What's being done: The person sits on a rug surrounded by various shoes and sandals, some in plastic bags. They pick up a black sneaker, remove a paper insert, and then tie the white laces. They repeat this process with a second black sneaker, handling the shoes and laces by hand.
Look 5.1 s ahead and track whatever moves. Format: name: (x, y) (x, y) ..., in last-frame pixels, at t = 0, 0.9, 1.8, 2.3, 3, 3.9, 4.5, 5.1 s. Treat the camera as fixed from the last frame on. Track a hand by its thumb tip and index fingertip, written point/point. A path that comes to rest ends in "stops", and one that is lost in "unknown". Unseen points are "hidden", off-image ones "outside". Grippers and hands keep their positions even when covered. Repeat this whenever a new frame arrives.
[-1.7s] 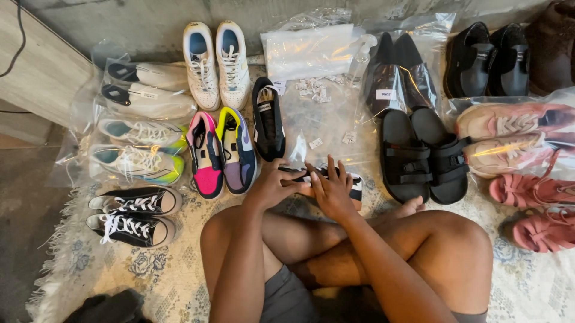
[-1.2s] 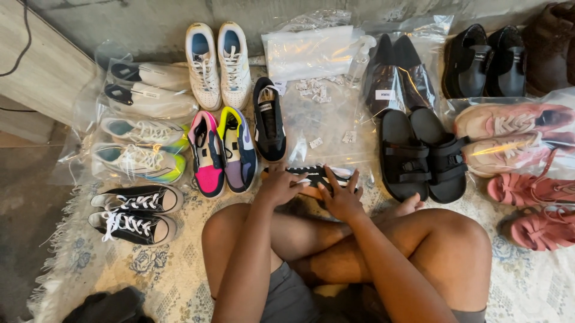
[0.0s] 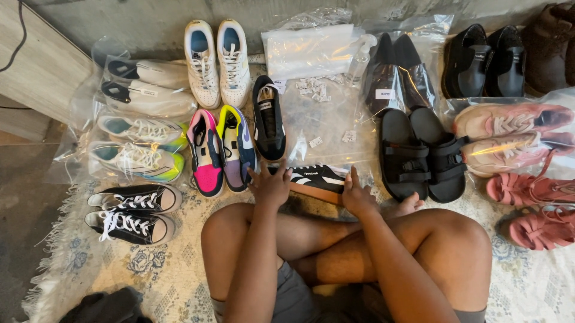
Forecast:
black Reebok sneaker with white laces: (314, 183) (314, 181) (317, 168) (317, 166) (316, 165) (319, 166) stops
left hand: (290, 169)/(283, 160) (309, 176)/(305, 164) (313, 171)/(301, 158) (309, 168)/(300, 155) (321, 171)/(322, 154) (306, 163)/(293, 156) (309, 159)/(304, 153) (307, 160)/(302, 156)
right hand: (348, 176)/(356, 169) (335, 174)/(343, 170) (328, 172)/(340, 154) (331, 168)/(337, 150) (323, 174)/(325, 154) (352, 167)/(366, 160) (315, 179)/(316, 157) (341, 165)/(348, 149)

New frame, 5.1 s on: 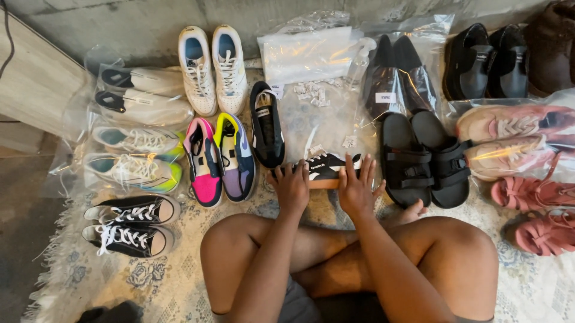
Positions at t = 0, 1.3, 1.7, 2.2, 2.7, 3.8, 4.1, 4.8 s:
black Reebok sneaker with white laces: (321, 171) (319, 171) (317, 173) (316, 173) (317, 177) (307, 183) (312, 185) (332, 190)
left hand: (305, 167)/(301, 162) (309, 178)/(305, 162) (321, 179)/(319, 161) (311, 171)/(305, 165) (316, 175)/(291, 167) (342, 180)/(336, 173) (349, 174)/(332, 183) (329, 166)/(330, 185)
right hand: (340, 171)/(347, 155) (339, 173)/(343, 154) (339, 174)/(342, 157) (337, 174)/(340, 158) (322, 177)/(350, 152) (347, 166)/(344, 158) (350, 163)/(337, 160) (345, 165)/(331, 177)

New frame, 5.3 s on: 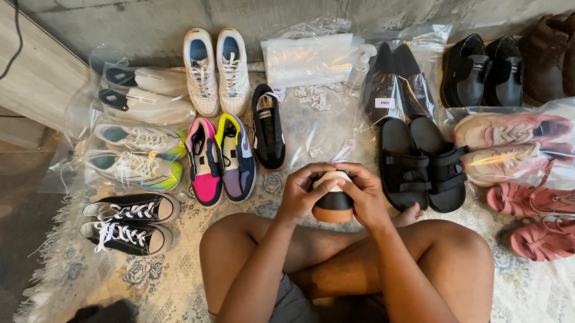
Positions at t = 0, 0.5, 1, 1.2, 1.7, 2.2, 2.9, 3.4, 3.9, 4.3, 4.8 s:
black Reebok sneaker with white laces: (332, 195) (328, 190) (333, 195) (334, 191) (335, 190) (336, 185) (334, 179) (321, 178) (342, 180) (328, 178) (320, 181)
left hand: (337, 181)/(336, 168) (322, 166)/(329, 160) (334, 176)/(334, 166) (321, 165)/(332, 162) (325, 164)/(332, 155) (340, 168)/(345, 148) (350, 174)/(348, 154) (348, 172)/(316, 152) (333, 178)/(323, 172) (323, 168)/(311, 172) (313, 178)/(307, 161)
right hand: (337, 179)/(336, 163) (344, 173)/(333, 163) (336, 181)/(337, 171) (349, 169)/(339, 169) (348, 163)/(338, 172) (347, 162)/(338, 163) (354, 162)/(344, 150) (333, 178)/(337, 150) (322, 191)/(331, 152) (324, 175)/(328, 150) (315, 179)/(320, 164)

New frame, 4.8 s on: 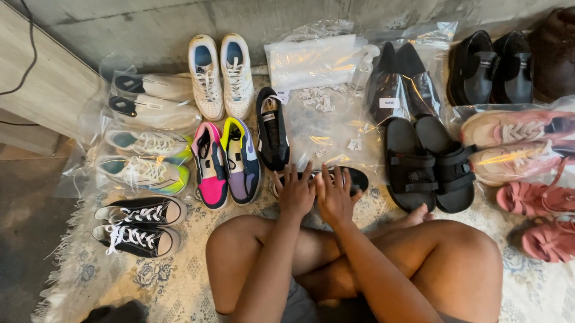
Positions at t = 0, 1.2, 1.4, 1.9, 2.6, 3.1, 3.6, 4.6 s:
black Reebok sneaker with white laces: (323, 182) (325, 190) (335, 185) (330, 185) stops
small white paper label: (317, 153) (317, 153) (317, 153) (317, 153) (317, 153) (317, 153) (314, 97) (318, 123)
left hand: (316, 180)/(311, 163) (333, 168)/(333, 151) (342, 161)/(347, 144) (336, 158)/(334, 141) (334, 164)/(333, 157) (326, 158)/(317, 150) (325, 165)/(322, 155) (314, 140)/(310, 139)
right hand: (318, 180)/(323, 165) (336, 170)/(324, 152) (340, 168)/(338, 150) (337, 166)/(341, 151) (337, 169)/(345, 154) (344, 155)/(343, 148) (326, 111)/(320, 102) (324, 133)/(322, 130)

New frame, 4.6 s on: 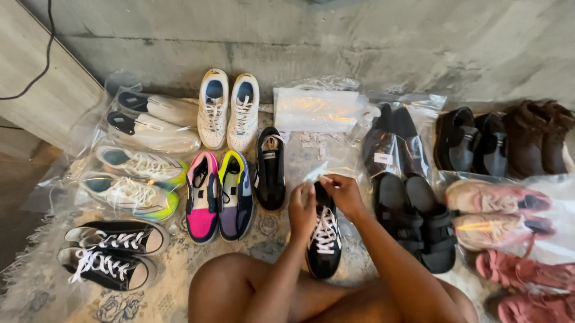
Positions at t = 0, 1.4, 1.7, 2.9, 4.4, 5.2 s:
small white paper label: (323, 178) (336, 208) (340, 210) (326, 205) (332, 207) (339, 205)
left hand: (312, 186)/(307, 184) (333, 211)/(330, 202) (335, 214)/(332, 207) (329, 207)/(328, 206) (330, 209)/(328, 204) (313, 210)/(317, 202)
right hand: (322, 181)/(320, 177) (340, 208)/(340, 200) (335, 210)/(333, 212) (337, 207)/(333, 206) (331, 216)/(333, 207) (345, 205)/(343, 205)

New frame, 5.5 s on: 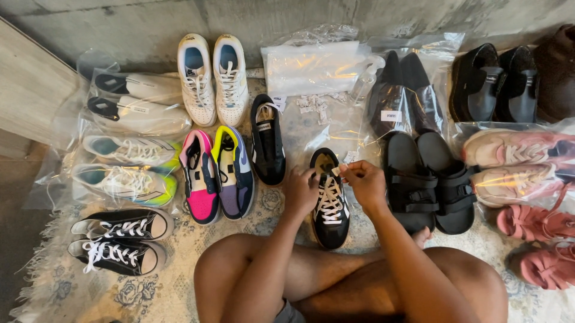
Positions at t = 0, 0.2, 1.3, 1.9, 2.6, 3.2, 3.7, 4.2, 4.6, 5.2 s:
black Reebok sneaker with white laces: (329, 198) (329, 199) (328, 199) (328, 200) (334, 175) (333, 197) (330, 201) (328, 203) (328, 195) (327, 189)
small white paper label: (337, 170) (335, 165) (324, 166) hidden hidden hidden hidden hidden hidden hidden
left hand: (317, 173)/(315, 168) (324, 181)/(320, 174) (325, 186)/(327, 182) (327, 180)/(323, 175) (333, 182)/(327, 164) (333, 182)/(331, 170) (332, 174)/(326, 170) (330, 182)/(326, 178) (331, 175)/(325, 180) (336, 175)/(326, 182)
right hand: (340, 168)/(344, 169) (340, 165)/(341, 165) (333, 167)/(331, 166) (328, 171)/(328, 165) (340, 184)/(344, 161) (338, 181)/(343, 158) (331, 177)/(342, 157) (332, 171)/(335, 164) (361, 96)/(389, 86) (358, 72)/(363, 73)

